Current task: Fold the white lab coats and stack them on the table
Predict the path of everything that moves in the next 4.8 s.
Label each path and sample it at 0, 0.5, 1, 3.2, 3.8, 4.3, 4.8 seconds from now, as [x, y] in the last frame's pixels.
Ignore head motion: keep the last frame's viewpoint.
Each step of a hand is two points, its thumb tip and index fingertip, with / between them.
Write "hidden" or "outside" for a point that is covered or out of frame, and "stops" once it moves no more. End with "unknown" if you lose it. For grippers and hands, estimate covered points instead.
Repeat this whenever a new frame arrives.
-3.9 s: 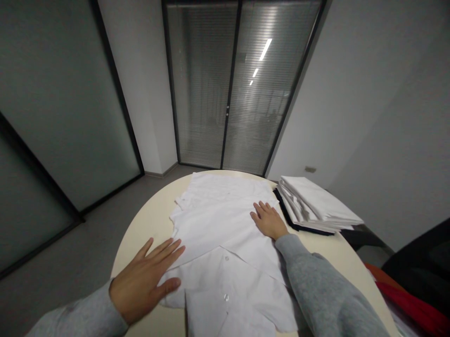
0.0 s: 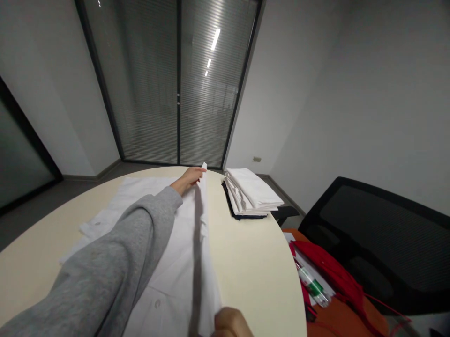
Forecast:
white lab coat: [180, 245] [173, 247] [171, 251] [139, 279] [138, 286] [143, 277] [147, 261]
left hand: [203, 179]/[205, 174] [188, 184]/[191, 174] [181, 182]/[187, 173] [119, 229]/[129, 211] [79, 250]/[90, 227] [90, 257]/[103, 233] [74, 285]/[94, 251]

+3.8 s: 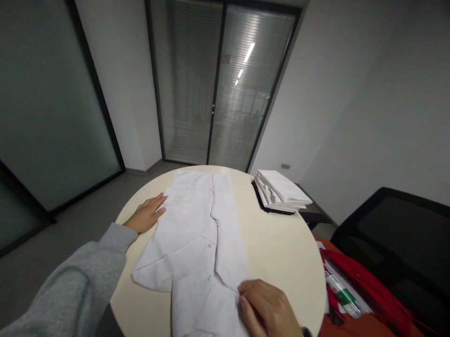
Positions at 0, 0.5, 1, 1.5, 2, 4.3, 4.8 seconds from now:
white lab coat: [201, 234] [202, 232] [201, 225] [208, 226] [206, 227] [207, 213] [214, 219]
left hand: [164, 209]/[166, 198] [169, 215]/[173, 203] [166, 226]/[174, 211] [158, 271]/[168, 248] [171, 203]/[172, 204] [190, 171]/[190, 167] [215, 173]/[212, 174]
right hand: [246, 300]/[238, 302] [229, 255]/[223, 229] [220, 210]/[219, 199] [226, 206]/[226, 196] [225, 204]/[221, 203] [173, 254]/[168, 249] unknown

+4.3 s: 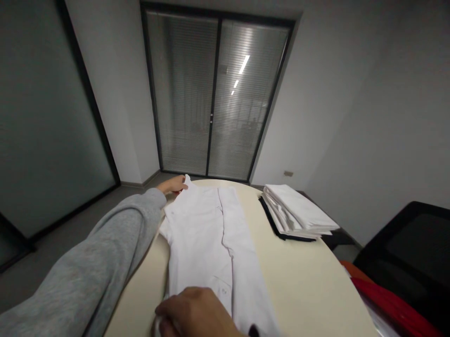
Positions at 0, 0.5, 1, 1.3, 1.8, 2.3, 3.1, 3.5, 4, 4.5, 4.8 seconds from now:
white lab coat: [210, 247] [218, 248] [223, 244] [222, 245] [220, 248] [212, 251] [209, 235] [212, 236] [208, 240] stops
left hand: [187, 189]/[188, 184] [217, 190]/[213, 191] [220, 188]/[221, 183] [219, 215]/[227, 219] [220, 218]/[214, 221] [214, 205]/[220, 203] [217, 187]/[220, 185] [216, 178]/[218, 178] [211, 178]/[213, 179] stops

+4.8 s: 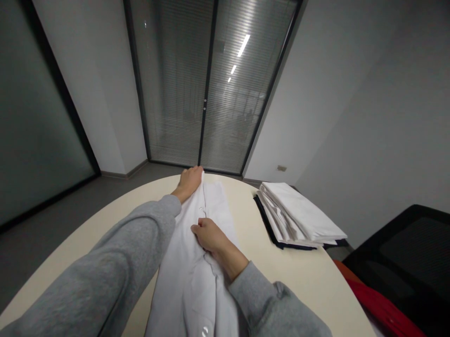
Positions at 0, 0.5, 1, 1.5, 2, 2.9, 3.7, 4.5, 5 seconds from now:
white lab coat: [191, 251] [182, 265] [182, 285] [178, 307] [193, 314] [194, 318] [184, 326] outside outside
left hand: [201, 173]/[202, 174] [201, 178]/[199, 171] [193, 203]/[192, 193] [189, 218]/[191, 203] [194, 268]/[196, 239] [200, 276]/[213, 251] [198, 274]/[211, 251] unknown
right hand: [191, 228]/[191, 232] [180, 247]/[190, 225] [181, 257]/[186, 231] outside/[164, 284] outside/[202, 285] [210, 334]/[205, 278] outside/[184, 329] outside unknown

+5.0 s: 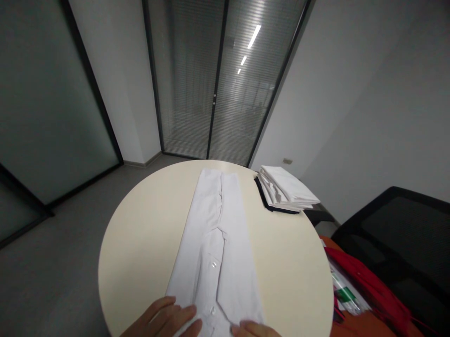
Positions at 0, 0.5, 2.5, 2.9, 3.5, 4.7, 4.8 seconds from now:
white lab coat: [215, 236] [214, 244] hidden [217, 249] stops

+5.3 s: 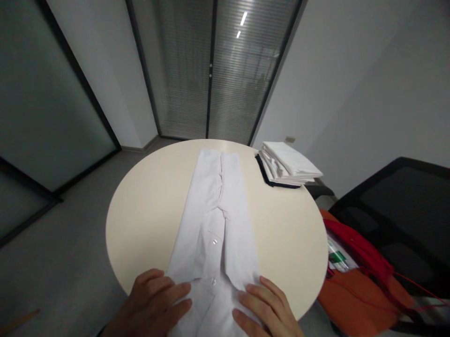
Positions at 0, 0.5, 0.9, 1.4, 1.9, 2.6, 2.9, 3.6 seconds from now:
left hand: [169, 310]/[187, 302] [181, 281]/[179, 290] [188, 286]/[180, 275] [176, 276]/[182, 272] outside/[243, 281] [242, 311]/[247, 291] [188, 258]/[186, 244] [204, 279]/[212, 278]
right hand: [246, 328]/[236, 314] [256, 299]/[243, 285] [256, 285]/[245, 276] [248, 279]/[244, 270] [250, 278]/[246, 259] [231, 307]/[228, 276] [233, 306]/[227, 285] [205, 306]/[204, 271]

